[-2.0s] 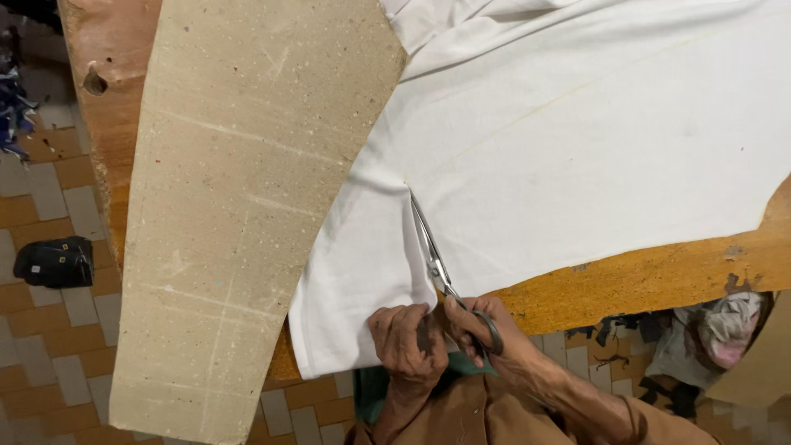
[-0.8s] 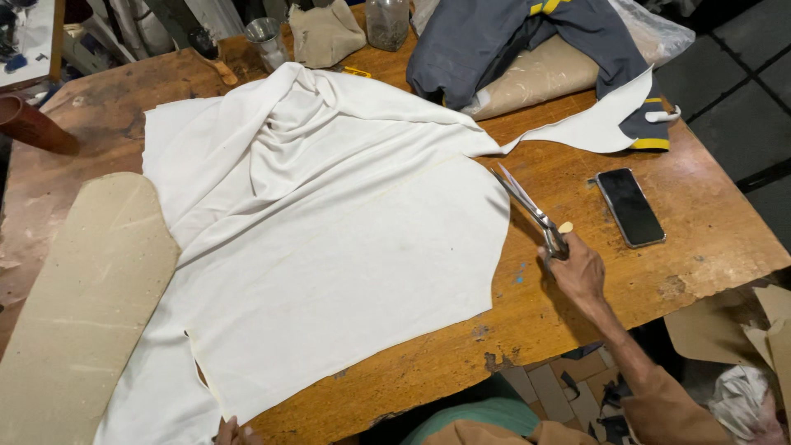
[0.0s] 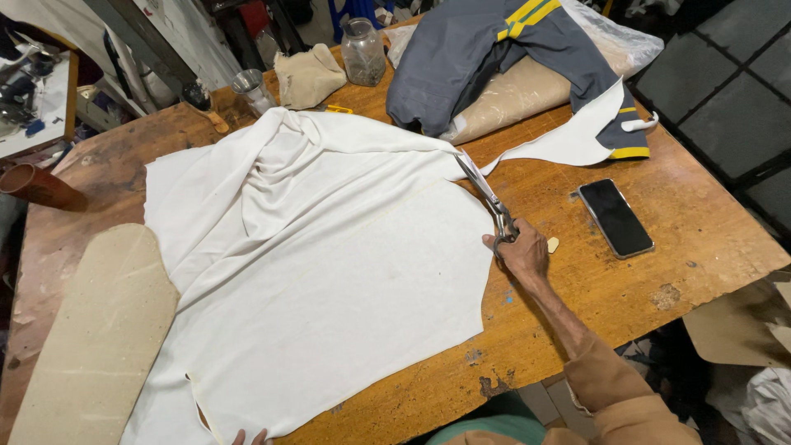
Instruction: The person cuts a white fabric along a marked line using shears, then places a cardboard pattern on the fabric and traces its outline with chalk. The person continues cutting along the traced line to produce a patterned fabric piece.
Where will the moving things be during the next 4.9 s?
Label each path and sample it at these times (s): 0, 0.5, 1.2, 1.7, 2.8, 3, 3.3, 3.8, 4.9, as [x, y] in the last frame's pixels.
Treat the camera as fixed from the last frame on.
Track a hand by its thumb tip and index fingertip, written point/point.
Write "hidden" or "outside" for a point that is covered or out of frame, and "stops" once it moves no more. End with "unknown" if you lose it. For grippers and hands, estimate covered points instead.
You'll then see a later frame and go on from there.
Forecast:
metal tailor's shears: [494, 205] [472, 214] [459, 230] [476, 244] [436, 177] [452, 172] [524, 176] [565, 197] [497, 213]
large white fabric: [309, 266] [297, 261] [282, 276] [288, 288] [280, 271] [277, 276] [279, 297] stops
left hand: [261, 419]/[245, 410] [245, 423]/[237, 415] outside outside [293, 383]/[251, 375] [321, 377]/[276, 368] [411, 349]/[365, 329] [411, 326]/[403, 320] [500, 290]/[463, 265]
right hand: [486, 239]/[505, 242] [474, 244]/[486, 246] [464, 263]/[473, 261] [479, 280]/[489, 279] [446, 202]/[460, 197] [463, 203]/[474, 199] [527, 209]/[539, 208] [567, 229]/[576, 231] [527, 200]/[550, 201]

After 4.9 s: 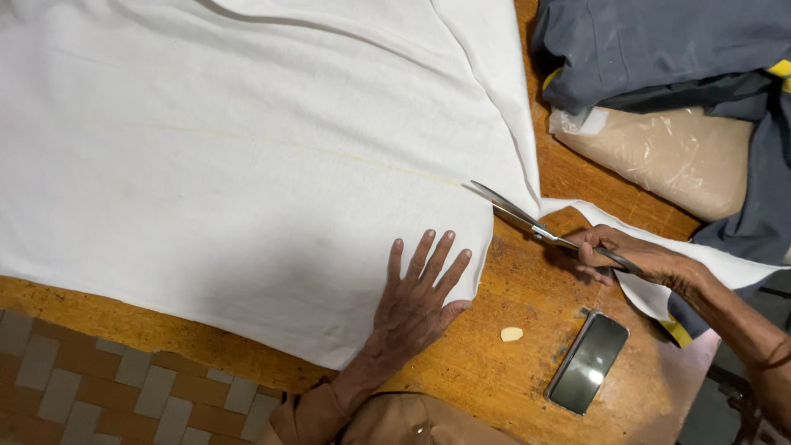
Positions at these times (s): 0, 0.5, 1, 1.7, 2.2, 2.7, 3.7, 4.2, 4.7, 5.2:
metal tailor's shears: [540, 231] [535, 221] [537, 220] [518, 212] [497, 204] [494, 199] [450, 181] [431, 175] [401, 164] [377, 155]
right hand: [580, 256]/[591, 271] [572, 254]/[557, 244] [565, 256]/[592, 257] [543, 248]/[562, 245] [527, 239]/[534, 235] [519, 235]/[541, 230] [474, 214]/[504, 213] [456, 209]/[483, 199] [423, 195]/[456, 190] [400, 186]/[435, 180]

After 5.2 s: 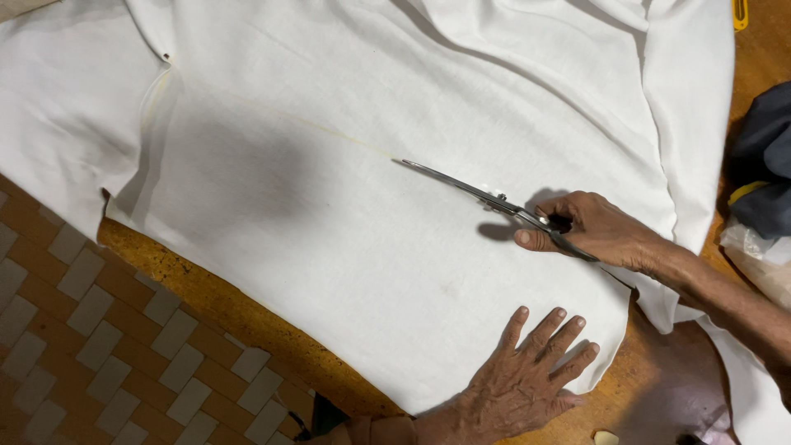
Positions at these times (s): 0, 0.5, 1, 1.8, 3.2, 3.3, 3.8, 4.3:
metal tailor's shears: [497, 203] [499, 188] [517, 178] [541, 202] [489, 194] [492, 194] [456, 178] [459, 180]
large white fabric: [426, 117] [426, 117] [426, 117] [379, 39] [435, 46] stops
left hand: [579, 407]/[588, 349] [587, 398]/[595, 337] [224, 176]/[186, 150] [50, 74]/outside [255, 199]/[217, 156] stops
right hand: [520, 248]/[548, 245] [524, 230]/[551, 229] [531, 217]/[563, 215] [550, 239]/[580, 237] [508, 230]/[547, 239] [510, 231]/[553, 238] [474, 214]/[512, 211] [476, 214]/[515, 214]

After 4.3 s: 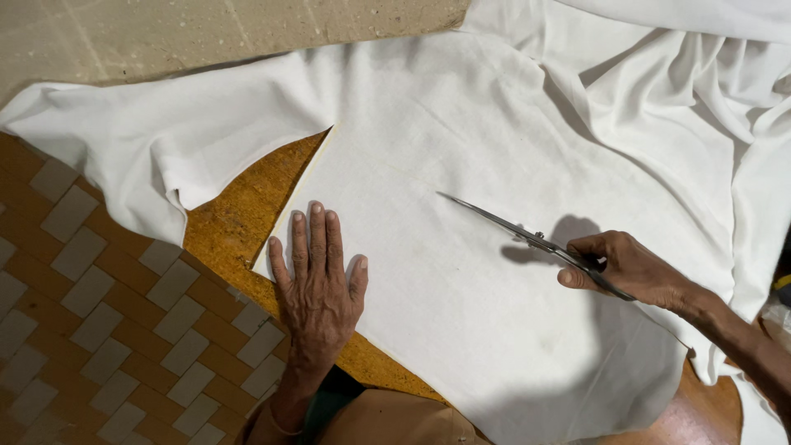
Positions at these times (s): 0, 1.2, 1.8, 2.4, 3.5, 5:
metal tailor's shears: [535, 240] [488, 213] [469, 206] [453, 197] [487, 291] [559, 312]
left hand: [363, 257]/[329, 214] [367, 262]/[334, 220] [367, 264]/[334, 220] [367, 263]/[333, 220] [365, 253]/[334, 208] [367, 289]/[351, 269]
right hand: [559, 283]/[583, 277] [505, 257]/[552, 265] [489, 250]/[533, 258] [472, 241]/[516, 249] [500, 342]/[516, 349] [544, 352]/[548, 366]

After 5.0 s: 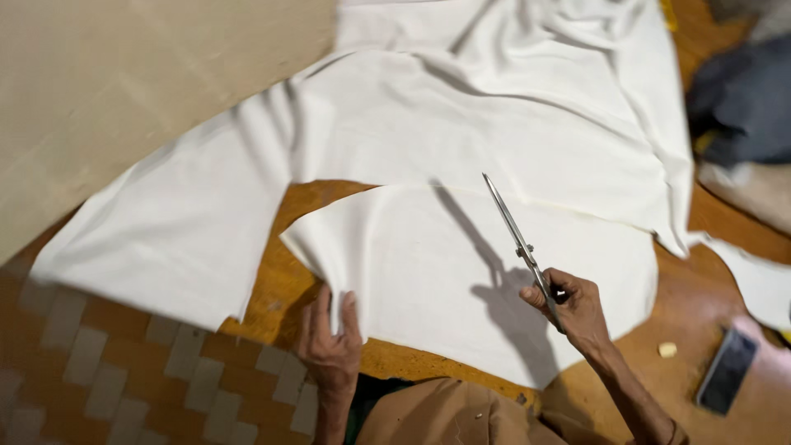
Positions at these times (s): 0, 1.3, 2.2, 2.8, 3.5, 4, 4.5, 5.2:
metal tailor's shears: [525, 252] [731, 386] [718, 395] hidden hidden hidden hidden hidden
large white fabric: [470, 105] [470, 105] [470, 105] [470, 105] [474, 97] [478, 90] [497, 117] [435, 174]
white sleeve-shaped fabric piece: [488, 272] [587, 321] outside hidden hidden hidden hidden outside
long cardboard sleeve pattern: [130, 80] [130, 80] [130, 80] [121, 46] outside outside stops
left hand: [347, 297]/[328, 286] [534, 302]/[526, 275] [770, 236]/outside [230, 100]/[196, 58] outside [231, 18]/outside [143, 9]/[127, 8] [173, 126]/[154, 98]
right hand: [526, 291]/[538, 303] [687, 384]/[687, 412] [667, 399]/[677, 412] [603, 337]/[619, 337] unknown

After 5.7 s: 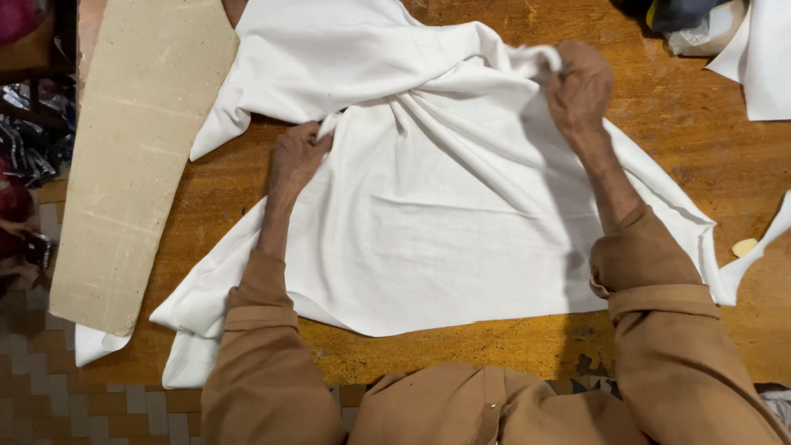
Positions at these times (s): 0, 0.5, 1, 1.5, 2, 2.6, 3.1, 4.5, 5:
large white fabric: [426, 179] [436, 149] [438, 152] [429, 159] [428, 171] [418, 177] [418, 177] hidden hidden
left hand: [337, 131]/[323, 139] [191, 109]/[172, 109] [230, 166]/[204, 153] [235, 304]/[239, 282] [261, 340]/[237, 334] [318, 219]/[287, 192] [428, 277]/[420, 243] outside outside

